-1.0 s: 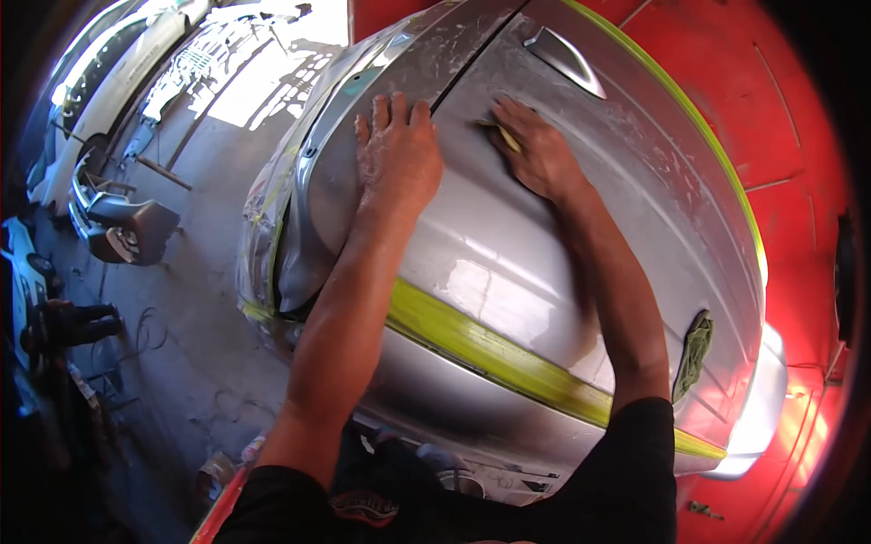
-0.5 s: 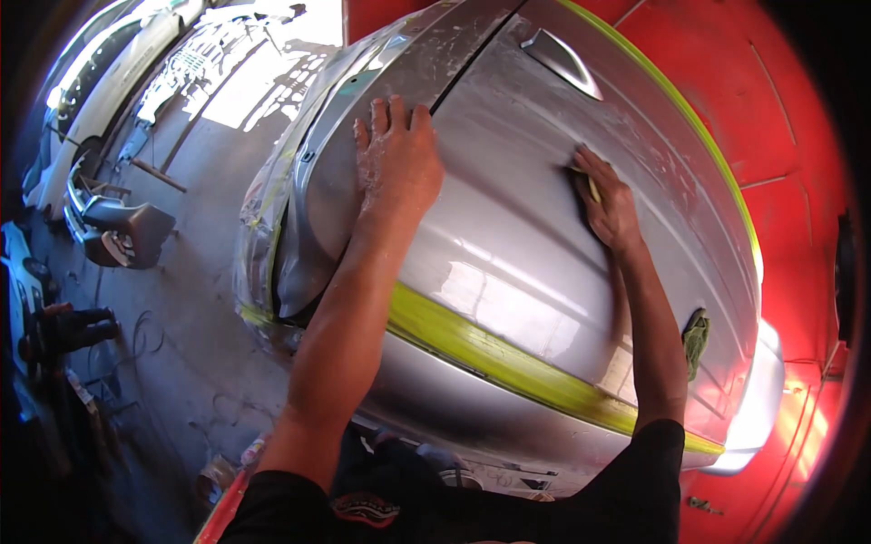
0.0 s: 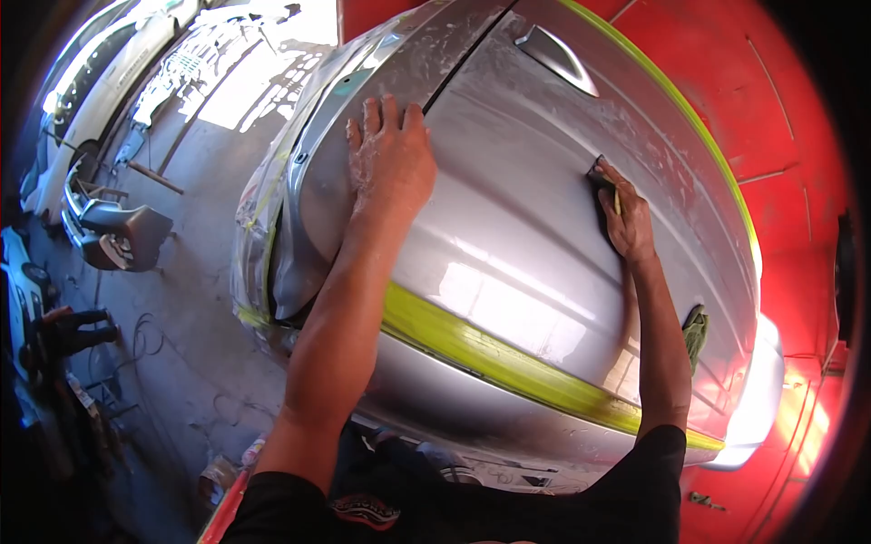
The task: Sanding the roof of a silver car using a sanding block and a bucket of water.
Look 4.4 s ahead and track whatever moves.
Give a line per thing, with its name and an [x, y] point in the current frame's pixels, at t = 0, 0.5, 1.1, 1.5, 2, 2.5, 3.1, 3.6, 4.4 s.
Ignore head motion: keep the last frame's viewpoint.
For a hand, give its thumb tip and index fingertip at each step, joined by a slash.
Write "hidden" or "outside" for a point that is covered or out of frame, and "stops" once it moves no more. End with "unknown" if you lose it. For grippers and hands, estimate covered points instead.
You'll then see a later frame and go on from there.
yellow sanding block with dark sandpaper: [610, 193] [546, 150] [537, 139] [555, 153] [554, 155] [486, 134] [469, 134] [463, 141] [579, 233]
right hand: [592, 185]/[593, 157] [525, 145]/[522, 119] [521, 138]/[519, 113] [536, 148]/[533, 122] [556, 163]/[558, 138] [498, 145]/[495, 119] [467, 147]/[459, 116] [459, 151]/[448, 120] [555, 228]/[549, 189]

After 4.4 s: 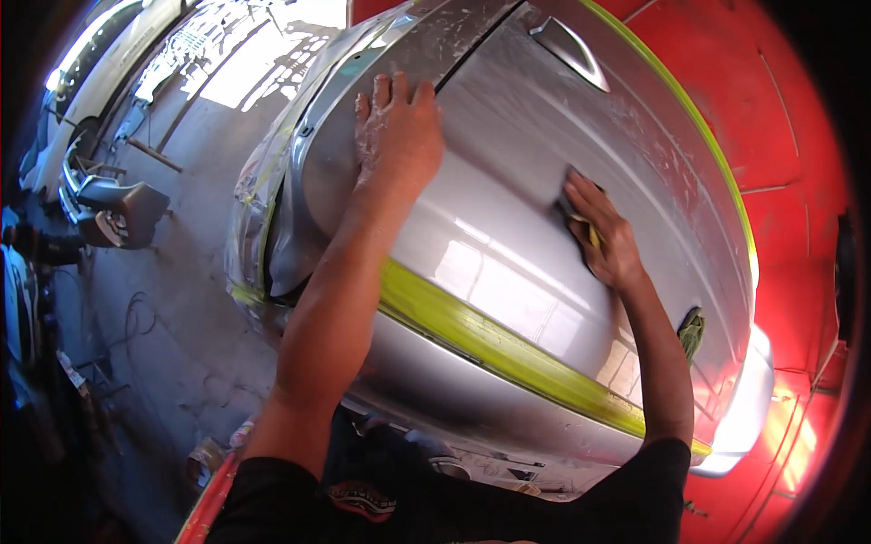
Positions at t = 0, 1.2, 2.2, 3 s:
yellow sanding block with dark sandpaper: [584, 226] [616, 212] [516, 110] [504, 159]
right hand: [560, 219]/[557, 180] [610, 211]/[624, 192] [512, 113]/[513, 94] [489, 150]/[486, 118]

